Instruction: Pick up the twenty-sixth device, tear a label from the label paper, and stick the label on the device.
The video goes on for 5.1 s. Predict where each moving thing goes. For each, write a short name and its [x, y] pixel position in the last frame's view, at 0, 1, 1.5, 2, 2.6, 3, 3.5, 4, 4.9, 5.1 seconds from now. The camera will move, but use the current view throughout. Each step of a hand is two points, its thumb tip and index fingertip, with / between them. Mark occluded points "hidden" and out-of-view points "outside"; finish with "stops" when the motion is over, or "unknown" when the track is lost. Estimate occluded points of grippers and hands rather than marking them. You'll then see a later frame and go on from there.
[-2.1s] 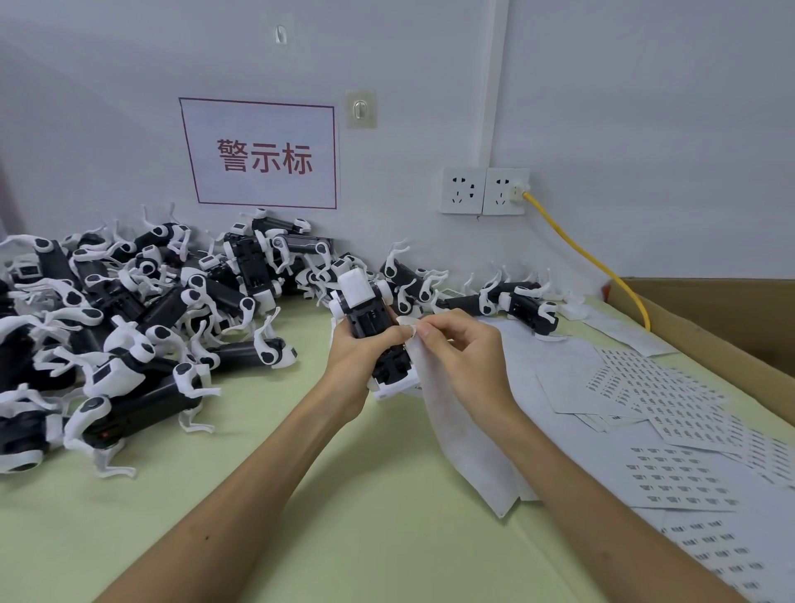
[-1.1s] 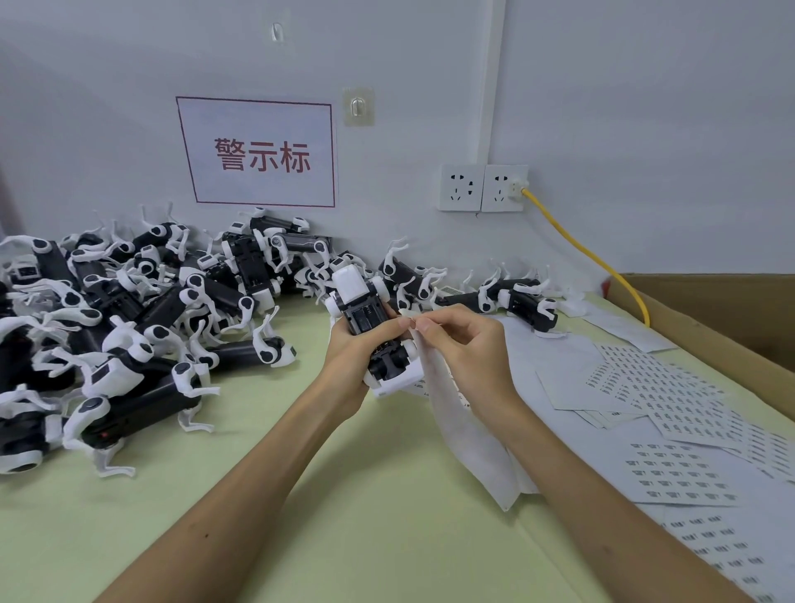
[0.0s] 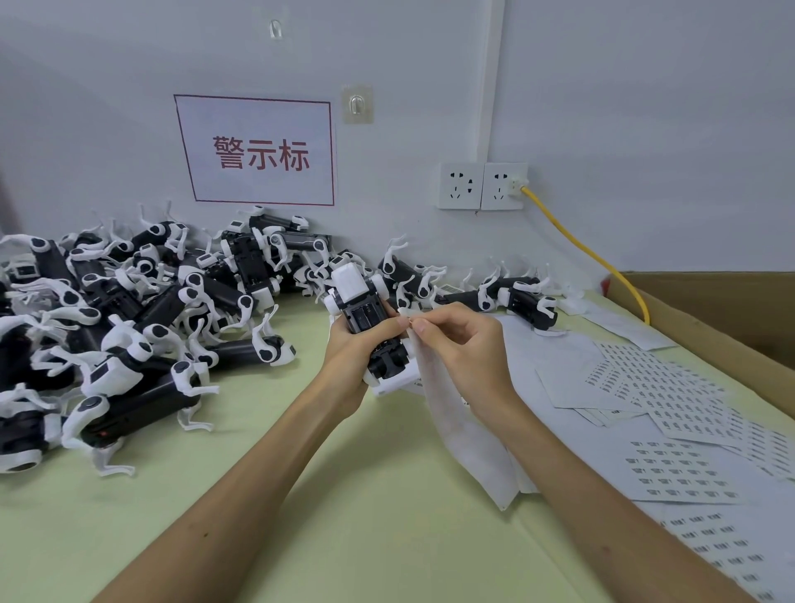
right hand: [416, 322]/[411, 318] [422, 331]/[417, 334] [422, 330]/[413, 330] [421, 330]/[416, 330] [421, 329]/[416, 329] [419, 330]/[413, 329] [421, 332]/[414, 331] [419, 334]/[412, 327] [419, 335]/[415, 333] [422, 334]/[414, 333]

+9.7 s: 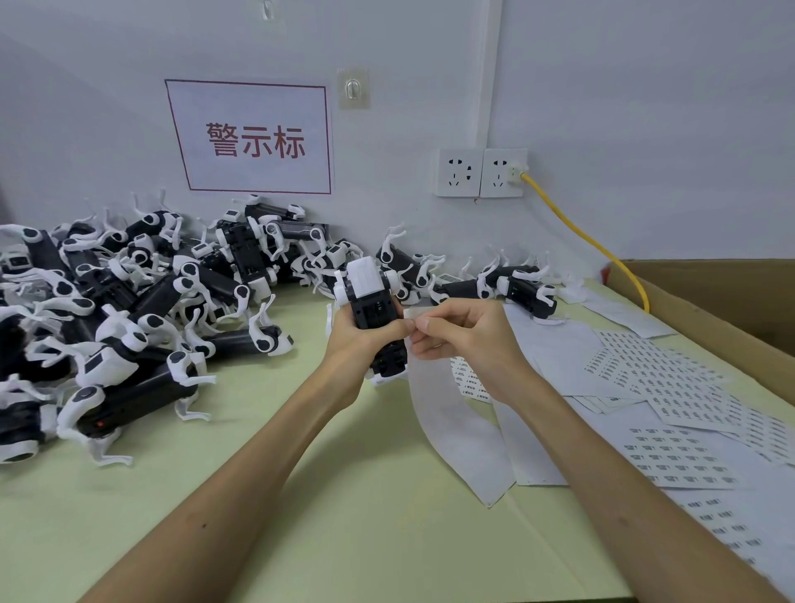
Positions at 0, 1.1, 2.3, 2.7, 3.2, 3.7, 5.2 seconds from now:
black and white robot dog toy: [375, 317] [374, 316] [373, 316] [373, 316] [377, 316] [371, 313] [361, 303]
left hand: [418, 325]/[406, 319] [418, 322]/[405, 317] [418, 326]/[402, 315] [418, 323]/[404, 313] [419, 322]/[405, 321] [411, 323]/[399, 312] [398, 303]/[401, 299]
right hand: [420, 322]/[413, 322] [419, 320]/[413, 320] [418, 323]/[411, 325] [417, 322]/[410, 323] [421, 324]/[416, 330] [422, 318]/[419, 328] [441, 314]/[427, 273]

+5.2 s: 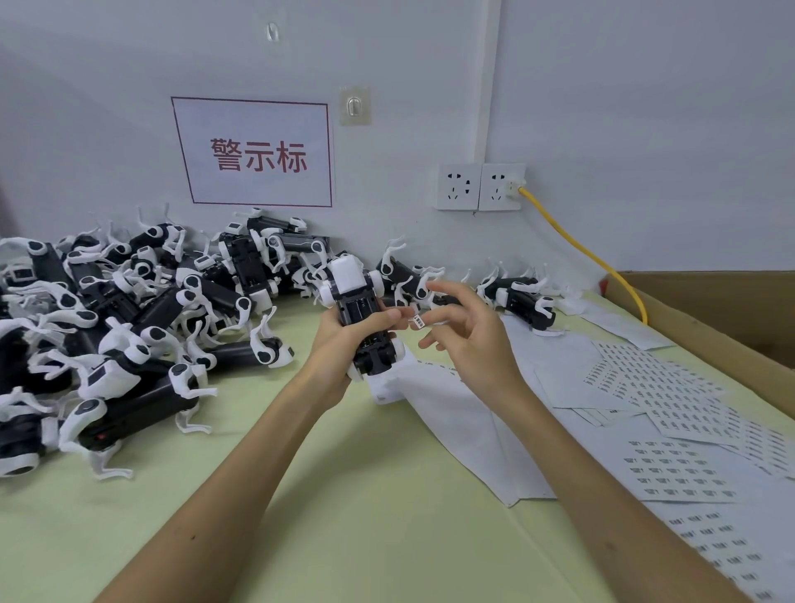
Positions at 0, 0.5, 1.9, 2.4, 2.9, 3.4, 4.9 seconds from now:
black and white robot dog toy: [361, 316] [368, 318] [362, 293] [371, 294] stops
small white label sticker: [417, 322] [422, 323] [412, 294] [387, 306] [391, 301] stops
left hand: [398, 316]/[401, 312] [407, 321]/[409, 315] [348, 284]/[369, 292] [373, 296]/[384, 298] [384, 301]/[388, 306] [388, 305]/[396, 308] [396, 307]/[390, 306]
right hand: [441, 326]/[427, 286] [428, 323]/[428, 292] [429, 315]/[407, 294] [402, 345]/[382, 309] stops

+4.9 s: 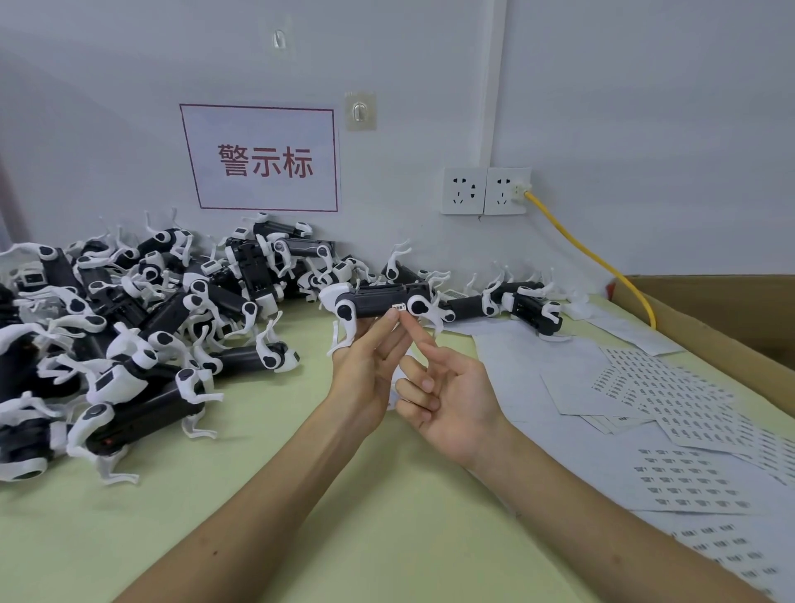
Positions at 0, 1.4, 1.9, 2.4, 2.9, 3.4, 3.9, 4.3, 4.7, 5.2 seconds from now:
black and white robot dog toy: [379, 301] [382, 303] [379, 301] [383, 300] [386, 305] [401, 310] [735, 260] hidden hidden hidden
black and white robot dog toy: [248, 361] [248, 361] [248, 361] [248, 361] [248, 361] [248, 361] [248, 361] [248, 361] [258, 347] [258, 304]
left hand: [402, 312]/[396, 311] [393, 312]/[399, 319] [394, 308]/[392, 318] [395, 311]/[403, 323] [390, 316]/[405, 322] [389, 315]/[406, 348] [401, 361]/[412, 364] [345, 326]/[344, 308] [281, 347]/[287, 332] [258, 298]/[267, 286]
right hand: [413, 348]/[393, 313] [414, 326]/[420, 285] [401, 340]/[409, 296] [405, 337]/[414, 296] [401, 341]/[411, 309] [405, 342]/[410, 312] [733, 296]/[685, 293] [584, 288]/[568, 282] [538, 294]/[525, 291] [473, 316]/[463, 318]

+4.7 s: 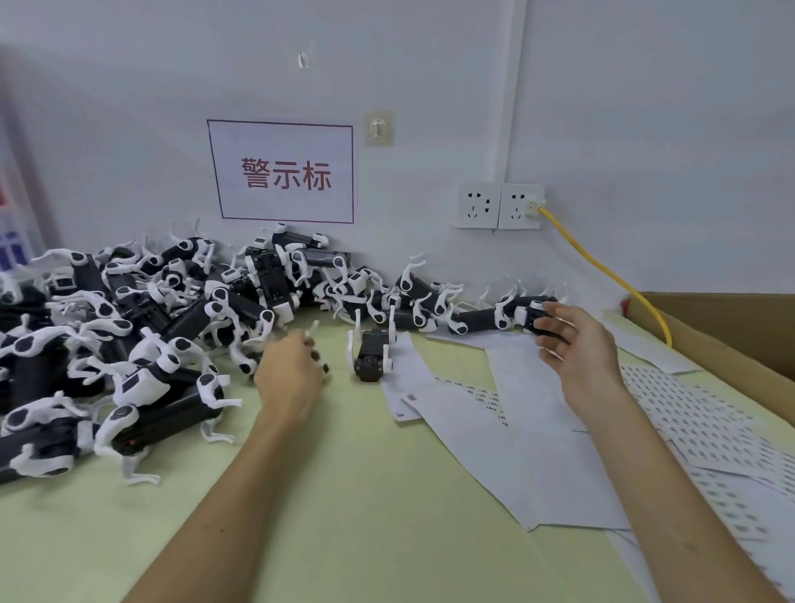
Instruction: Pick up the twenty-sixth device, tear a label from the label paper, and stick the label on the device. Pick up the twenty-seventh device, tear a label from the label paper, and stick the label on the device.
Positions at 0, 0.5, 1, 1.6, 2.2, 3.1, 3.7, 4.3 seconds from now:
long white label backing sheet: [477, 445] [477, 445] [493, 428] [550, 415] hidden hidden hidden hidden
black and white robot dog toy: [276, 354] [279, 314] [295, 316] [306, 330] [310, 352] [335, 300] [400, 323] [404, 325]
sheet of printed labels: [481, 399] [481, 399] [481, 399] [481, 399] [448, 420] [478, 429] stops
left hand: [297, 355]/[303, 340] [277, 307]/[286, 295] [295, 309]/[301, 297] [308, 321]/[318, 315] [319, 343]/[323, 332] [314, 285]/[351, 292] [389, 312]/[416, 317] [407, 322]/[421, 331]
right hand: [552, 309]/[539, 306] [487, 329]/[477, 332] [449, 366]/[452, 348] [492, 381]/[490, 349] [435, 430]/[440, 396] [488, 365]/[481, 342] [406, 369]/[425, 321] [426, 346]/[420, 341]

